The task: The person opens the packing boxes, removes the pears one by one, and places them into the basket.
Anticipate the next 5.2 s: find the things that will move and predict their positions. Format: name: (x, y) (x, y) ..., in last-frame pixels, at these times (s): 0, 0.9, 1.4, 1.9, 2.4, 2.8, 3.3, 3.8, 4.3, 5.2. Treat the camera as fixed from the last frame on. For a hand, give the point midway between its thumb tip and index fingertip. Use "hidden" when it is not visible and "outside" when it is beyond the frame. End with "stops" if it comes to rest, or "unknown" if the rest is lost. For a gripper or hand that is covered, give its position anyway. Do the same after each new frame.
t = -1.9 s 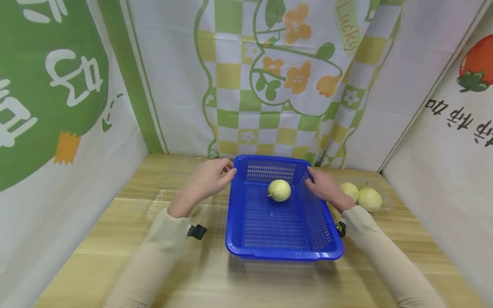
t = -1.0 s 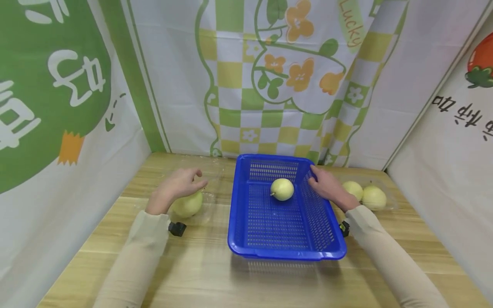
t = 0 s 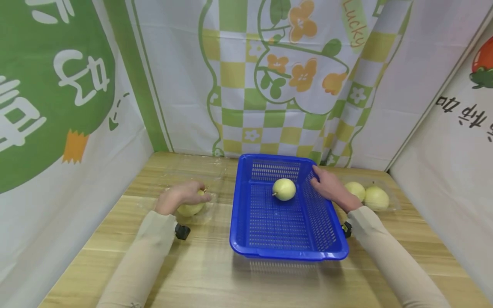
yellow pear: (190, 204) (191, 202) (190, 200) (191, 190) (214, 181) (223, 171) (237, 163) (249, 161) (254, 167) (266, 179)
left hand: (203, 192) (202, 192) (200, 185) (202, 173) (220, 171) (229, 161) (242, 153) (256, 151) (262, 155) (268, 169)

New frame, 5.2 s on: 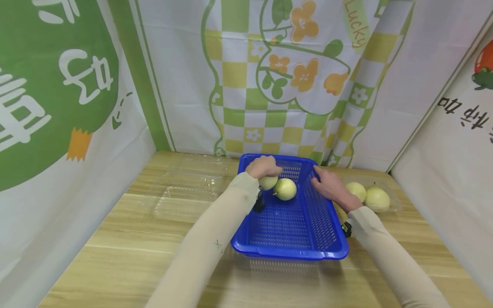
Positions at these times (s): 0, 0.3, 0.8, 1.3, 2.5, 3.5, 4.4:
yellow pear: (267, 179) (267, 182) (265, 186) stops
left hand: (269, 169) (267, 174) (265, 177) (264, 178) (263, 175) (278, 167) (315, 159)
right hand: (305, 170) (305, 170) (305, 170) (305, 170) (304, 170) (311, 170) (339, 166)

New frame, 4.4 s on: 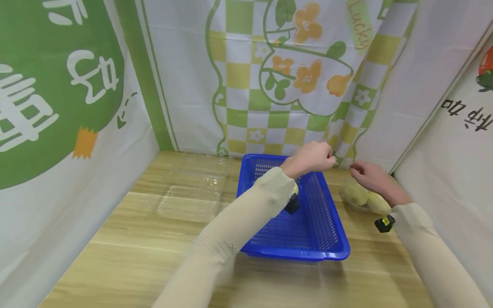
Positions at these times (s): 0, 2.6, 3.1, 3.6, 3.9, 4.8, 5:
left hand: (317, 160) (372, 210) (375, 217) (378, 214) (381, 212) (374, 210) (373, 210)
right hand: (341, 167) (386, 196) (385, 199) (386, 203) (385, 205) (386, 209) (386, 209)

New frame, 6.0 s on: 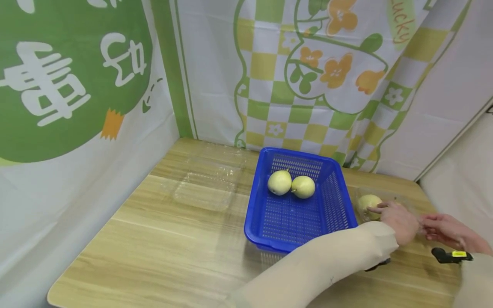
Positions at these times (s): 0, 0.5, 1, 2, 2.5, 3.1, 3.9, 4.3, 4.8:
left hand: (396, 221) (401, 221) (397, 223) (408, 221) (407, 219) (408, 216) (401, 213) (399, 207) (398, 207)

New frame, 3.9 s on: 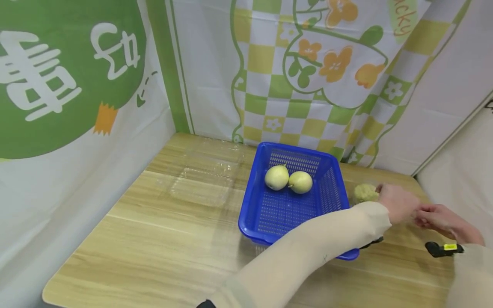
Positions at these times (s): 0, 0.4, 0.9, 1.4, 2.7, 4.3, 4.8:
clear plastic clamshell box: (381, 200) (381, 198) (381, 198) (382, 197) (380, 198) (380, 213) (380, 214)
left hand: (398, 209) (396, 203) (395, 203) (399, 202) (406, 205) (396, 173) (382, 163)
right hand: (402, 213) (402, 211) (403, 212) (402, 213) (401, 211) (399, 220) (403, 224)

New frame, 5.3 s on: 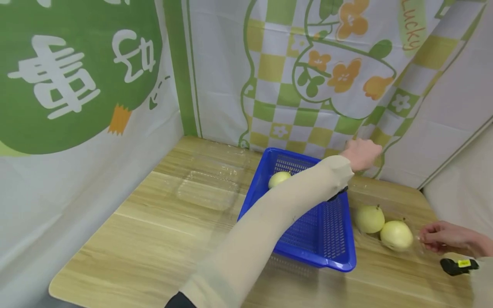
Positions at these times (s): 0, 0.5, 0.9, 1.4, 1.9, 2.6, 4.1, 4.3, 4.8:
left hand: (364, 156) (341, 137) (314, 122) (294, 118) (285, 120) (262, 131) (262, 160) stops
right hand: (410, 239) (408, 237) (409, 236) (406, 230) (404, 226) (404, 221) (381, 204) (376, 205) (368, 208)

